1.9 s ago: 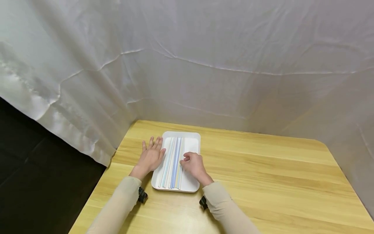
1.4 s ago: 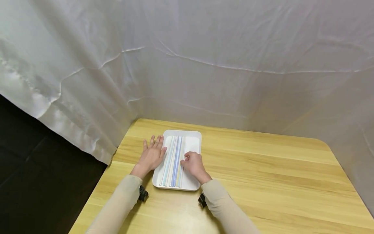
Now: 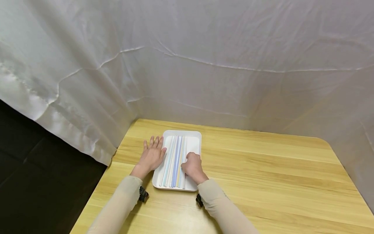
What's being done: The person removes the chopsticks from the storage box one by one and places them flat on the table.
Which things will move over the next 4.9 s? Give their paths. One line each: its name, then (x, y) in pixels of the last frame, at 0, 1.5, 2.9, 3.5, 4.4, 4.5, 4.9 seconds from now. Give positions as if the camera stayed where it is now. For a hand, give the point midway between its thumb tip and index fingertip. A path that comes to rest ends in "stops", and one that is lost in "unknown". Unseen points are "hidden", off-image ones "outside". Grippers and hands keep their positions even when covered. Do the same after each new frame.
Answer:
pale pink chopstick: (185, 162) (207, 157) (213, 164) stops
right hand: (187, 165) (207, 158) (213, 164) (199, 151) (184, 158) stops

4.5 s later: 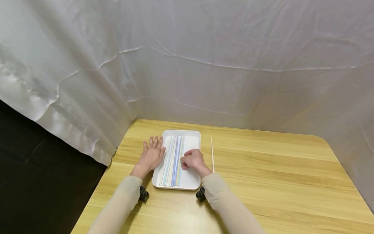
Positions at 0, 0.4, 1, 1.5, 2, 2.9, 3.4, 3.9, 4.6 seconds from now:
light teal chopstick: (181, 161) (181, 161) (181, 161) (182, 161) (182, 161) (183, 161) (184, 162) (185, 156) (198, 154)
right hand: (184, 158) (183, 158) (184, 159) (185, 159) (184, 158) (185, 160) (185, 162) (186, 156) (198, 150)

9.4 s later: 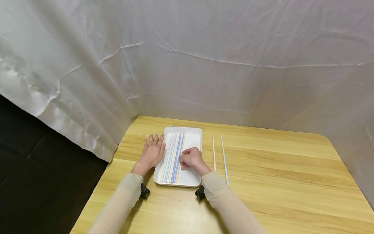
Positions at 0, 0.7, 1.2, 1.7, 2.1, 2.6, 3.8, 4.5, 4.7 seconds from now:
pale yellow chopstick: (181, 158) (181, 158) (182, 158) (183, 159) (183, 159) (187, 154) (215, 149) (232, 154) (234, 155)
right hand: (182, 157) (183, 157) (185, 158) (185, 158) (185, 156) (188, 152) (216, 150) (233, 155) (235, 157)

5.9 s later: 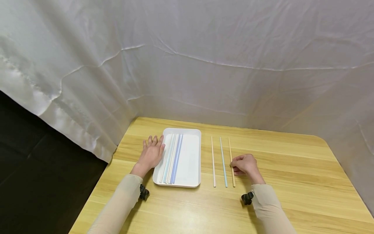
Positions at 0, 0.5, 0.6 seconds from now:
right hand: (232, 164) (230, 159) (228, 156)

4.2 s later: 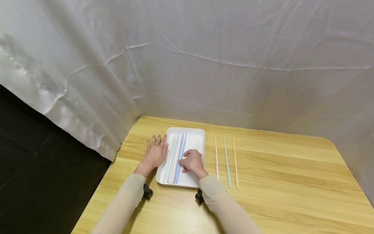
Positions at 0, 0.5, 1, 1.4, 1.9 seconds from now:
periwinkle blue chopstick: (182, 159) (184, 159) (185, 160) (186, 158) (193, 154)
right hand: (182, 160) (185, 161) (185, 161) (187, 158) (194, 152)

